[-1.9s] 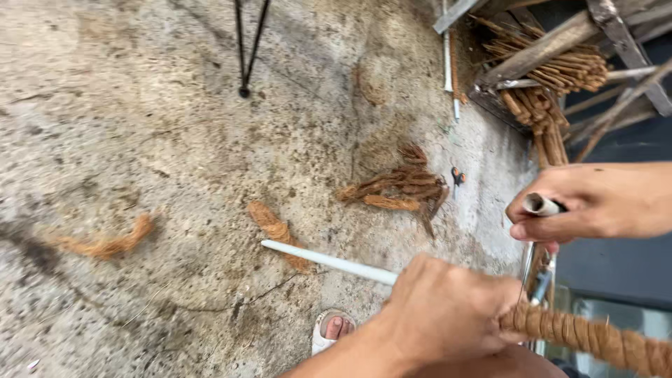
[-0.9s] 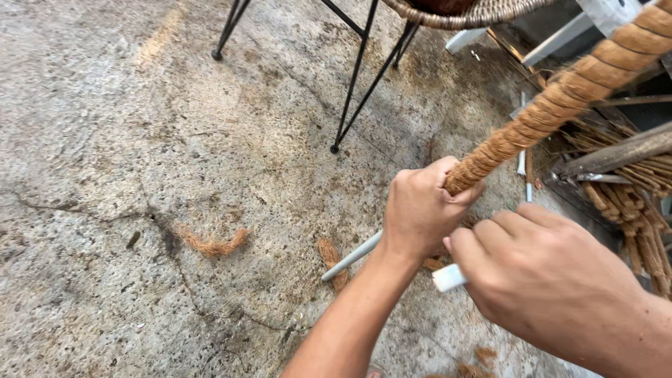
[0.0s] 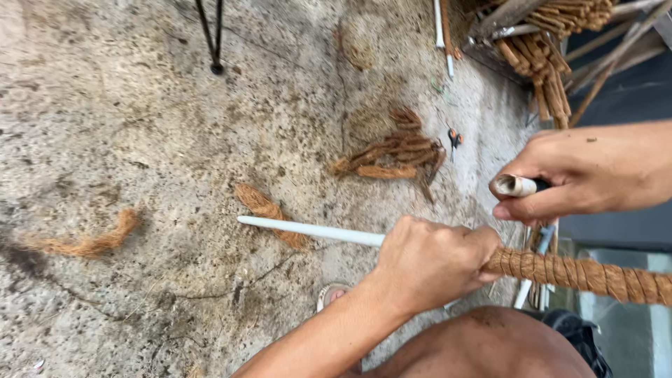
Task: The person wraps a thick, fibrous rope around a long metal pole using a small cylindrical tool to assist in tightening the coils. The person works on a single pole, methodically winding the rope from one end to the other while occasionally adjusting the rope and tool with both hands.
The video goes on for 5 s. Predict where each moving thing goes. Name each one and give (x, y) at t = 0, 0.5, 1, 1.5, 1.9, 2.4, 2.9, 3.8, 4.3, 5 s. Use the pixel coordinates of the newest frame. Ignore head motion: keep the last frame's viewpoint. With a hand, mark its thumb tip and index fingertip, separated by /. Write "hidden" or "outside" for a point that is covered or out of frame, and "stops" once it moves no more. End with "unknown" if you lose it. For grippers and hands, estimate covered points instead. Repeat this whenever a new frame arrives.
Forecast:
pale pole wrapped in brown coir: (494, 261) (384, 122) (366, 66) (464, 206) (473, 242) (277, 75) (264, 69) (458, 244) (412, 191) (260, 194)
small white tube spool with black thread: (519, 187) (479, 98) (416, 236) (442, 157) (483, 158) (405, 55) (402, 188) (432, 186) (443, 123) (325, 195)
left hand: (503, 276)/(474, 259) (406, 144)/(388, 140) (377, 76)/(358, 107) (476, 223)/(448, 211) (487, 262)/(457, 238) (317, 99)/(310, 130) (294, 99)/(284, 148) (454, 224)/(432, 236) (411, 198)/(380, 197) (244, 193)/(272, 213)
right hand: (510, 217)/(555, 213) (442, 100)/(464, 136) (397, 222)/(438, 212) (452, 184)/(465, 167) (475, 192)/(499, 183) (361, 68)/(373, 108) (352, 177)/(376, 177) (422, 227)/(446, 217) (406, 157)/(374, 135) (302, 196)/(289, 180)

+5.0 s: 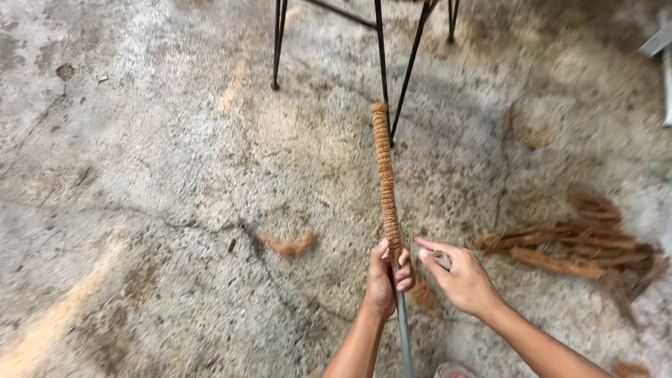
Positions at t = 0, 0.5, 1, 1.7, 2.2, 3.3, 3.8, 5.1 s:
pale pole wrapped in brown coir: (394, 244) (406, 259) (419, 251) (434, 233) (422, 227) (430, 251) (460, 286) (458, 271)
small white tube spool with black thread: (443, 259) (434, 262) (442, 255) (452, 248) (439, 254) (454, 280) (485, 300) (484, 276)
tuft of brown coir fiber: (422, 294) (422, 294) (422, 294) (422, 294) (422, 294) (422, 294) (406, 270) (357, 233)
left hand: (381, 239)/(400, 262) (402, 260)/(411, 267) (427, 262)/(412, 247) (433, 233)/(433, 225) (436, 221)/(431, 218) (393, 248)/(399, 226) (396, 252)/(396, 233) (353, 231)/(351, 229)
right hand: (420, 253)/(415, 238) (411, 261)/(413, 259) (419, 255)/(417, 264) (432, 250)/(422, 260) (421, 258)/(407, 261) (442, 280)/(425, 276) (469, 297)/(458, 303) (464, 273)/(462, 283)

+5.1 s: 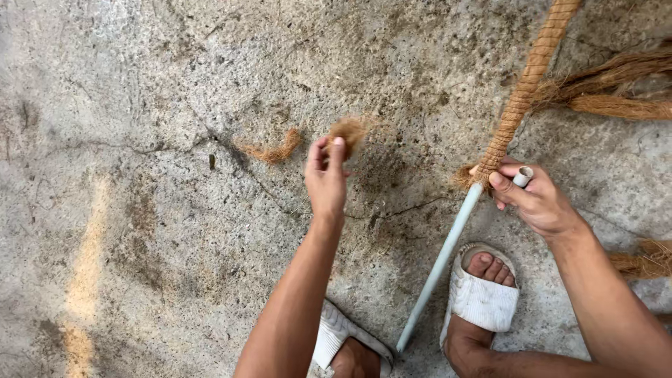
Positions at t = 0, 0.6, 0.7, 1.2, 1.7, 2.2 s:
pale pole wrapped in brown coir: (486, 173) (507, 179) (505, 177) (471, 174) (457, 175) (513, 170)
small white tube spool with black thread: (522, 177) (541, 175) (542, 173) (501, 178) (487, 182) (549, 184)
tuft of brown coir fiber: (350, 133) (467, 186) (459, 180) (437, 167) (403, 149) (327, 113)
left hand: (338, 144)/(337, 138) (467, 205)/(462, 182) (451, 194)/(450, 176) (435, 180)/(437, 158) (399, 154)/(397, 142) (324, 126)/(317, 123)
right hand: (494, 177)/(490, 188) (525, 180)/(498, 172) (524, 176)/(496, 169) (483, 183)/(463, 179) (466, 189)/(445, 187) (522, 182)/(509, 180)

